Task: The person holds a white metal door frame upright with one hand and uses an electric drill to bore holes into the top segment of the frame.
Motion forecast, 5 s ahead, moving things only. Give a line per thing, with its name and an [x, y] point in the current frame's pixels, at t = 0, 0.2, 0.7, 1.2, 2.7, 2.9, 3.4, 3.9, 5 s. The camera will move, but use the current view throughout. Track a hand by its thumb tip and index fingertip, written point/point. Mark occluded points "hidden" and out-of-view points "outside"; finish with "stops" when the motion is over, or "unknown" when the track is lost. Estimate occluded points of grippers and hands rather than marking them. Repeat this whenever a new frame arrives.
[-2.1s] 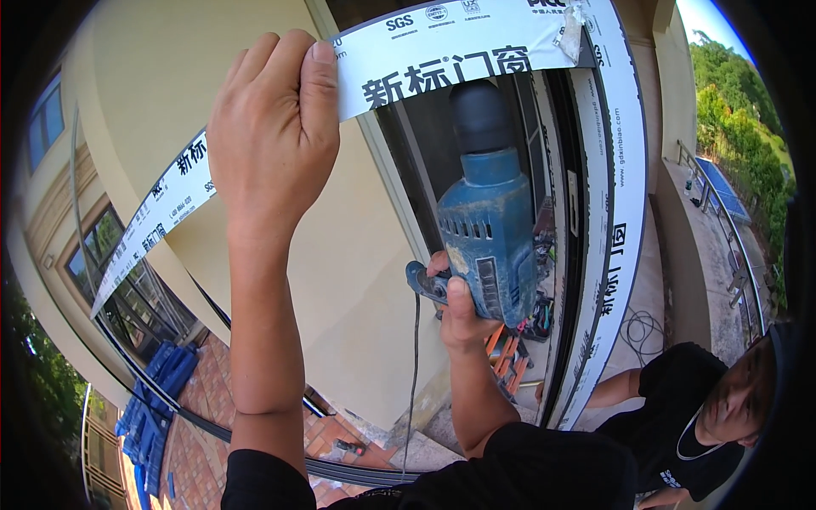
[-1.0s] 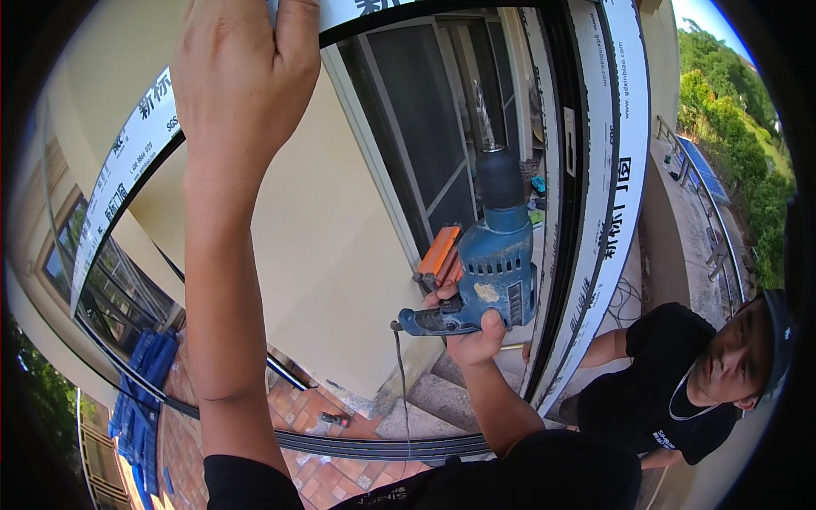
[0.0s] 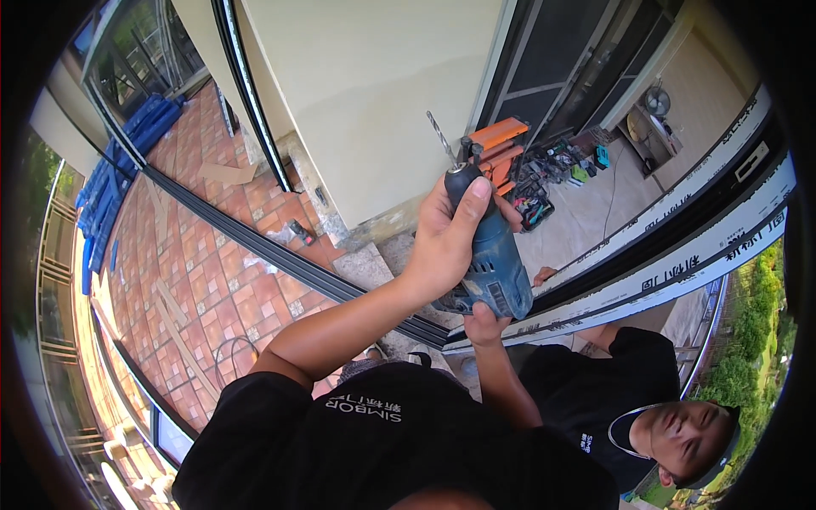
blue electric drill: [491, 255] [490, 255] [488, 254] [498, 255] [662, 98] [663, 93] [657, 91] [653, 91] [645, 89]
left hand: [478, 178]/[494, 197] [468, 180]/[487, 194] [470, 189]/[481, 191] [463, 176]/[481, 165] unknown
right hand: [475, 306]/[488, 260] [474, 305]/[487, 261] [472, 309]/[487, 262] [499, 308]/[480, 258] [637, 124]/[639, 99] [640, 116]/[640, 93] [632, 115]/[633, 92] [641, 126]/[615, 80] [632, 123]/[620, 82]

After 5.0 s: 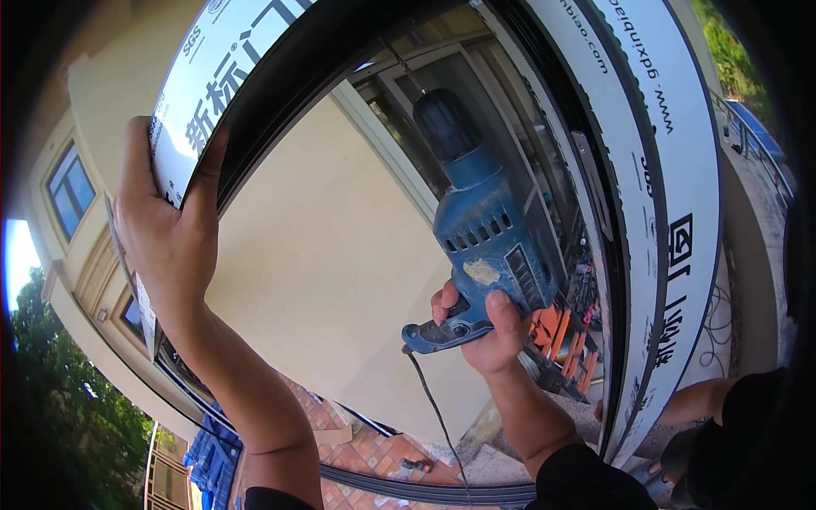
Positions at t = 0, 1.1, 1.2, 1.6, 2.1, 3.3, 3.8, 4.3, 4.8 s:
blue electric drill: [487, 236] [483, 237] [485, 237] [471, 206] [477, 208] [478, 205] [476, 205] [468, 208] [469, 203]
white metal door frame: [249, 76] [243, 86] [252, 88] [263, 86] [252, 86] [244, 84] [240, 88] [231, 87] [227, 86]
right hand: [493, 297]/[470, 256] [468, 296]/[475, 257] [467, 300]/[475, 261] [447, 261]/[460, 233] [453, 272]/[471, 233] [456, 268]/[480, 227] [453, 273]/[481, 224] [446, 276]/[473, 224] [447, 273]/[482, 216]

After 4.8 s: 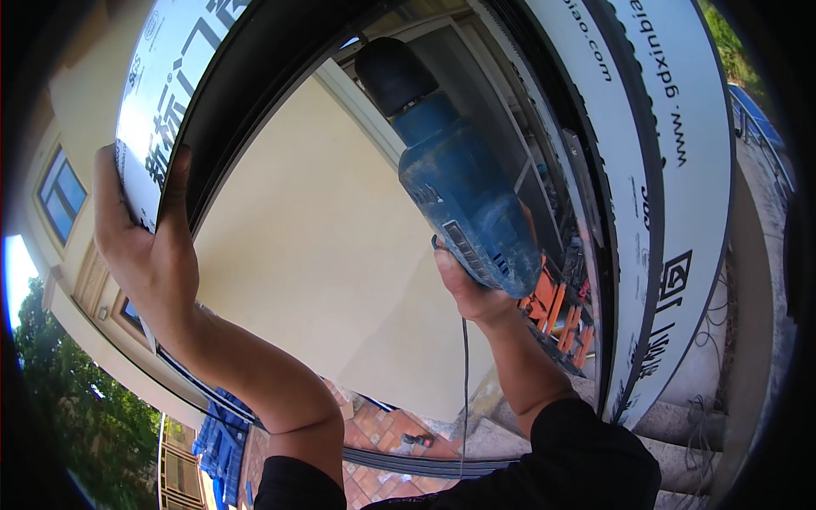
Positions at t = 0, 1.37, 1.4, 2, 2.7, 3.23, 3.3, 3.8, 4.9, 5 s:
blue electric drill: [459, 189] [461, 196] [461, 196] [482, 235] [503, 383] [523, 388] [529, 387] [552, 404] hidden hidden
white metal door frame: [199, 89] [203, 89] [202, 89] [214, 86] [194, 78] [292, 63] [295, 63] [228, 148] [153, 206] [137, 235]
left hand: [184, 146]/[140, 147] [184, 148]/[143, 149] [183, 149]/[142, 150] [185, 152]/[138, 142] [185, 177]/[147, 149] [279, 178]/[234, 65] [278, 165]/[243, 57] [238, 108]/[214, 71] [145, 268]/[119, 239] [140, 290]/[112, 261]
right hand: [438, 261]/[474, 201] [437, 261]/[467, 205] [437, 260]/[468, 203] [453, 297]/[465, 251] [502, 425]/[493, 388] [533, 427]/[514, 399] [539, 428]/[521, 401] [570, 442]/[547, 416] unknown

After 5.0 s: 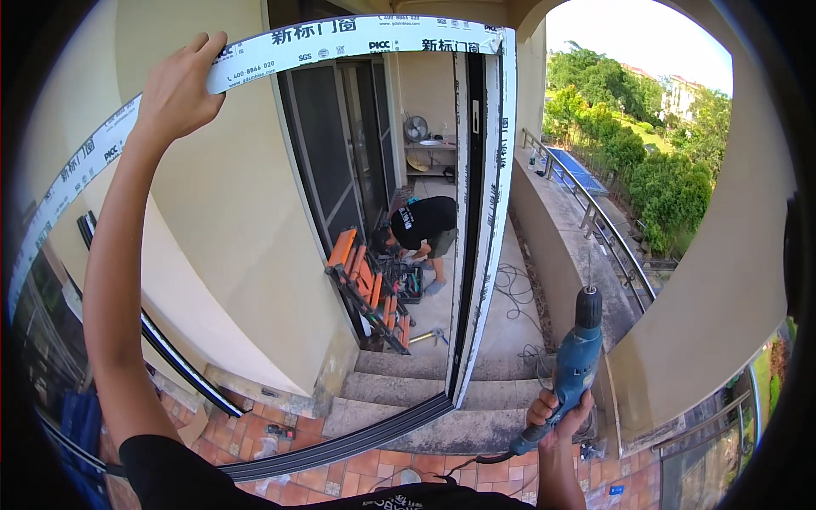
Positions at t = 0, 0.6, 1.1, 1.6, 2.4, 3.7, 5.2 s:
blue electric drill: [575, 363] [614, 414] [636, 431] [637, 421] [682, 402] [695, 398] [608, 468]
white metal door frame: [296, 47] [251, 52] [259, 52] [271, 49] [269, 66] [358, 341] hidden
left hand: [204, 81]/[218, 45] [137, 120]/[135, 81] [127, 130]/[125, 83] [86, 165]/[81, 99] unknown
right hand: [595, 391]/[557, 392] [628, 437]/[592, 439] [645, 456]/[611, 460] [644, 447]/[612, 447] [687, 426]/[658, 430] [699, 422]/[674, 423] [623, 486]/[590, 484]

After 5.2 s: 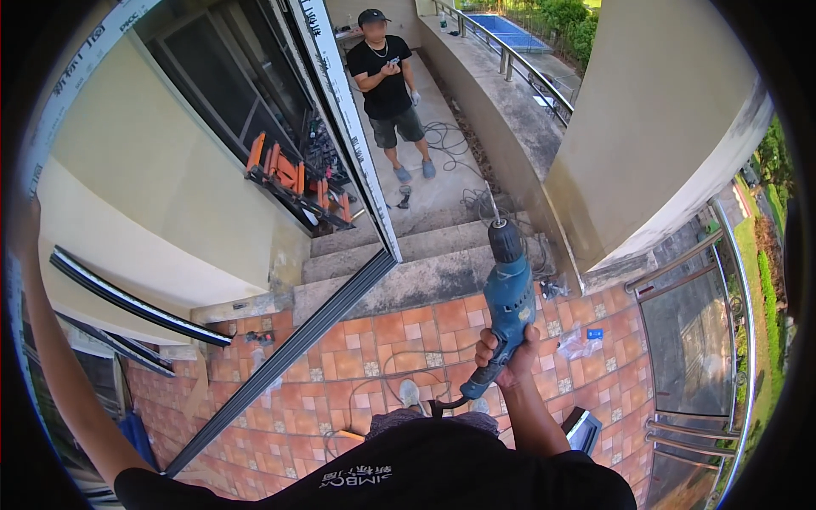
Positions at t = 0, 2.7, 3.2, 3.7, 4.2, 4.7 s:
blue electric drill: [509, 300] [271, 205] [240, 210] [232, 210] [234, 194] [196, 214]
white metal door frame: hidden [29, 326] [55, 162] [59, 161] [57, 165] [42, 206]
right hand: [534, 325]/[491, 318] [292, 209]/[263, 221] [260, 205]/[241, 230] [253, 204]/[236, 229] [256, 188]/[237, 216] [216, 208]/[199, 234]

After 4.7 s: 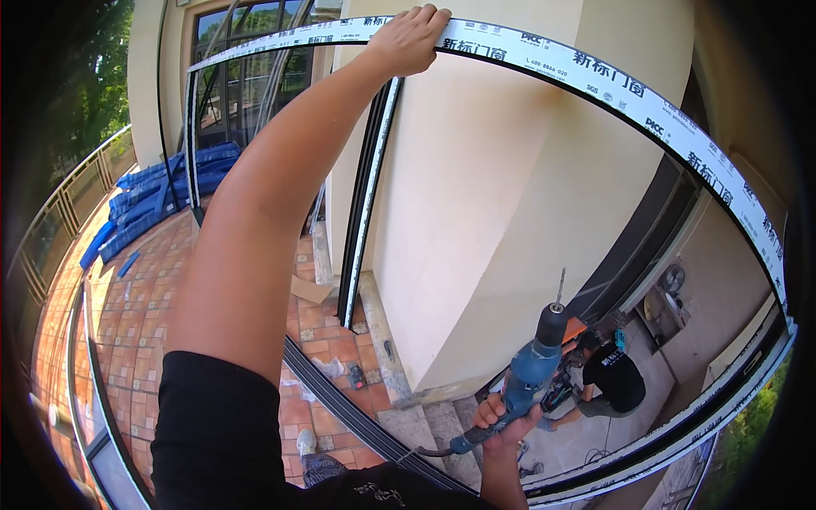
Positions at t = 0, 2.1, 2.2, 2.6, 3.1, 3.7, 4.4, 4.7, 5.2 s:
blue electric drill: [530, 372] [335, 204] [327, 204] [329, 165] [339, 138] [354, 112] [352, 110] [349, 112] [339, 113]
white metal door frame: [485, 43] hidden hidden [369, 21] [355, 18] [356, 11] [351, 12] [355, 15] [347, 11]
right hand: [544, 407]/[504, 383] [313, 229]/[335, 201] [306, 225]/[318, 204] [299, 181]/[322, 172] [309, 156]/[343, 146] [321, 135]/[352, 124] [318, 134]/[352, 122] [314, 130]/[342, 121] [312, 131]/[353, 121]

